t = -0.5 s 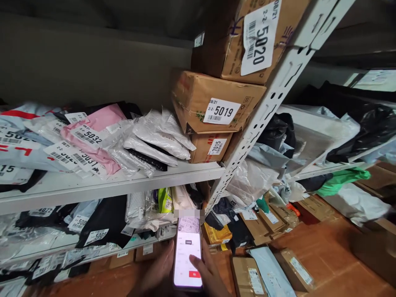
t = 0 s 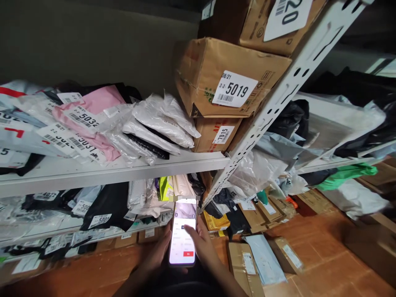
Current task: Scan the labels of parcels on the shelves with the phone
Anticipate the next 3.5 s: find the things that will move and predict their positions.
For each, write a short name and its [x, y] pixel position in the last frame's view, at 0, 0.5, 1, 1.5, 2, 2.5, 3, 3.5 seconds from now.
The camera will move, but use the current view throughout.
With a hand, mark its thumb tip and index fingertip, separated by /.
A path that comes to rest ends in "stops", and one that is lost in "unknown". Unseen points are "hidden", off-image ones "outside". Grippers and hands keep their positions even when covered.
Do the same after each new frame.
smartphone: [184, 232] [185, 228] [184, 227] [184, 226] [184, 226] [212, 235] [220, 240] [216, 236]
pale pinkish-white mailer: [182, 186] [182, 186] [182, 186] [182, 186] [182, 186] [182, 186] [196, 188] [192, 188]
left hand: [172, 226]/[174, 216] [173, 226]/[173, 213] [172, 221]/[174, 211] [171, 250]/[175, 210] [172, 247]/[171, 211] [180, 199]/[180, 192] [192, 185]/[194, 179] [186, 169]/[183, 166]
right hand: [185, 226]/[185, 214] [186, 224]/[187, 210] [189, 228]/[185, 216] [193, 235]/[189, 219] [186, 232]/[184, 219] [226, 235]/[218, 222] [234, 239]/[227, 228] [236, 244]/[224, 226]

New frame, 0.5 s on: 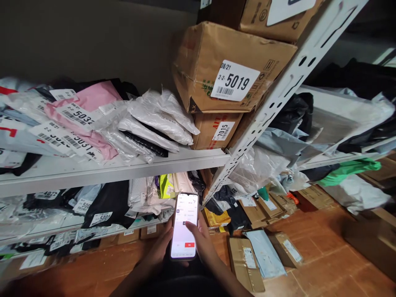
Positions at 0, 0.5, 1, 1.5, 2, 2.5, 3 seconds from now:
smartphone: [185, 226] [184, 225] [184, 224] [184, 224] [212, 233] [220, 237] [216, 234]
pale pinkish-white mailer: [182, 182] [182, 182] [182, 182] [182, 182] [182, 182] [196, 186] [192, 186]
left hand: [173, 224]/[173, 211] [171, 219]/[174, 209] [172, 248]/[175, 208] [173, 245]/[171, 209] [180, 197]/[180, 189] [192, 183]/[194, 176] [186, 167]/[182, 164]
right hand: [186, 222]/[187, 208] [189, 226]/[185, 214] [193, 233]/[189, 217] [186, 230]/[184, 217] [226, 233]/[218, 220] [235, 236]/[227, 225] [236, 241]/[224, 224]

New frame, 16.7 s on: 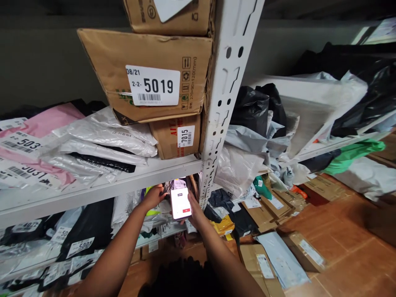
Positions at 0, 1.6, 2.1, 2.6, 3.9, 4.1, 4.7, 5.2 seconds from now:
smartphone: [180, 199] [182, 198] [181, 202] [185, 212] [162, 233] [131, 279] hidden hidden
right hand: [187, 192]/[180, 188] [188, 192]/[183, 186] [183, 210]/[182, 192] [188, 234]/[188, 203] [153, 255]/[174, 219] [113, 296]/[146, 257] unknown

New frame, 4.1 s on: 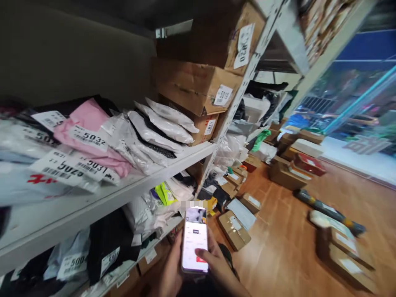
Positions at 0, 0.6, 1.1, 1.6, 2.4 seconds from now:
smartphone: [196, 238] outside hidden hidden hidden
left hand: [178, 234]/[191, 225] outside unknown
right hand: [196, 248]/[197, 222] outside unknown

